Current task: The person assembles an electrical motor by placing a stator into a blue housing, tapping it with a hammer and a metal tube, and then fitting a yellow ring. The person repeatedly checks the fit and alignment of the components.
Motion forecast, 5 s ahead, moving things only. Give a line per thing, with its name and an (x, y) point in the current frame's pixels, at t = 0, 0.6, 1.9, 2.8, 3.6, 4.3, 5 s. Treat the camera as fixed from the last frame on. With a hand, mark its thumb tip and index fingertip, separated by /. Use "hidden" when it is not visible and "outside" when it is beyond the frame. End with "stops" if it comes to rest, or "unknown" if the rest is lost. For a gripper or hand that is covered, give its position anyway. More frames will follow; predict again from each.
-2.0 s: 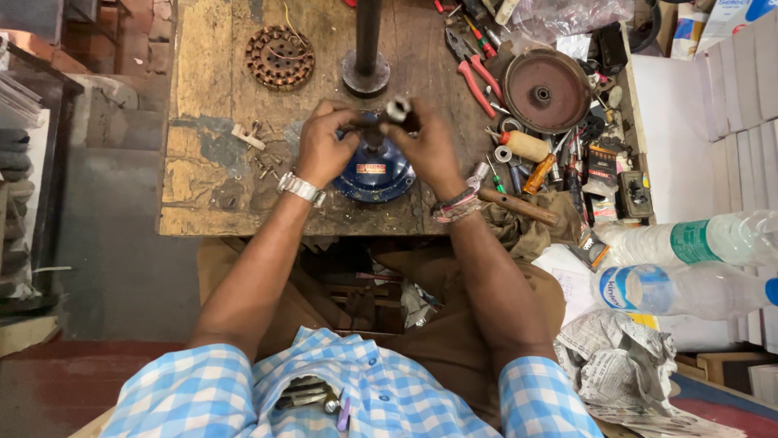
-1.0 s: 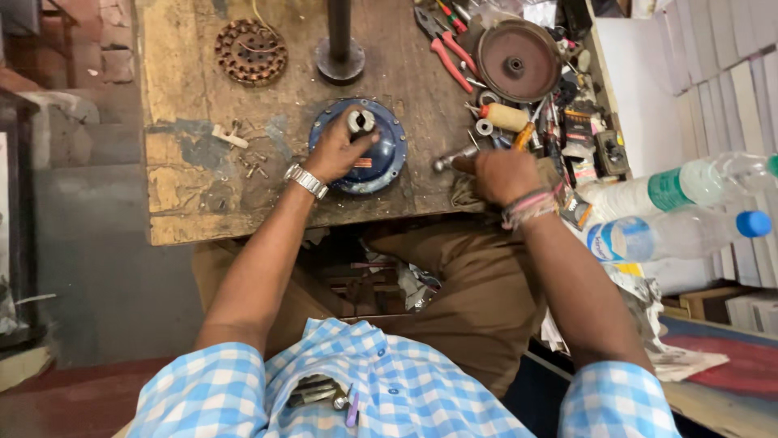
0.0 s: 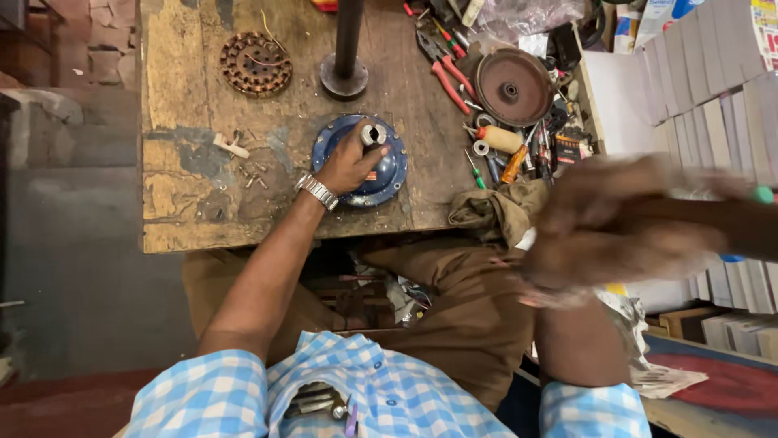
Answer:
blue motor housing with copper stator: (360, 161) (360, 161) (360, 161) (360, 161) (306, 118) (286, 161) (318, 153)
short metal tube: (372, 136) (379, 145) (364, 139) (292, 161) hidden hidden hidden
ball-peen hammer with wooden handle: (717, 225) (705, 222) (467, 181) (477, 185) stops
yellow ring: hidden hidden hidden hidden (352, 164) (353, 162) (417, 104)
left hand: (386, 149)/(379, 125) (389, 156)/(382, 143) (381, 147)/(376, 133) (297, 172)/(284, 139) (264, 99)/(304, 97) (240, 138)/(311, 127) (286, 128)/(342, 118)
right hand: (566, 195)/(588, 167) (514, 196)/(535, 172) (476, 195)/(486, 181) (408, 166)/(405, 155) (381, 163)/(395, 126) (339, 205)/(353, 132) (374, 161)/(459, 74)

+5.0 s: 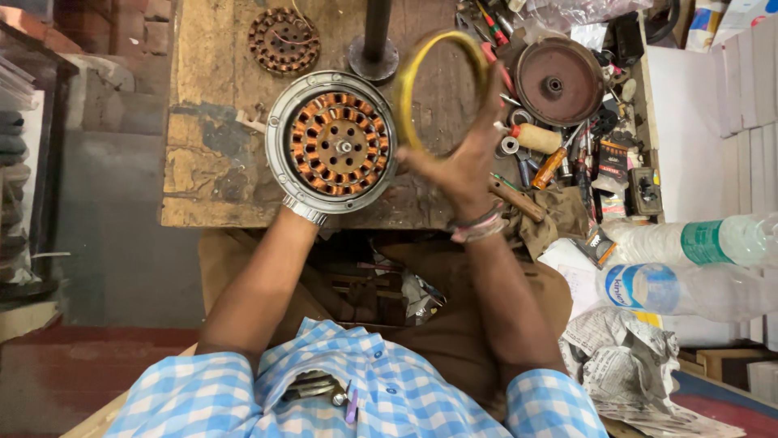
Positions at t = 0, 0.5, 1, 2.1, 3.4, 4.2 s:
blue motor housing with copper stator: (332, 142) (363, 145) (358, 150) (393, 147) (384, 128) (386, 158)
ball-peen hammer with wooden handle: (503, 191) (503, 191) (503, 191) (503, 191) (491, 181) (490, 126)
yellow ring: (445, 97) (371, 148) (363, 151) (392, 152) (388, 135) (388, 161)
left hand: (309, 112)/(367, 105) (349, 116)/(383, 104) (342, 124)/(384, 116) (340, 133)/(350, 120) (349, 142)/(347, 112) (346, 148)/(352, 139)
right hand: (395, 155)/(496, 67) (346, 211)/(416, 112) (362, 194)/(416, 109) (443, 132)/(436, 118) (486, 166)/(490, 170) (461, 126)/(472, 115)

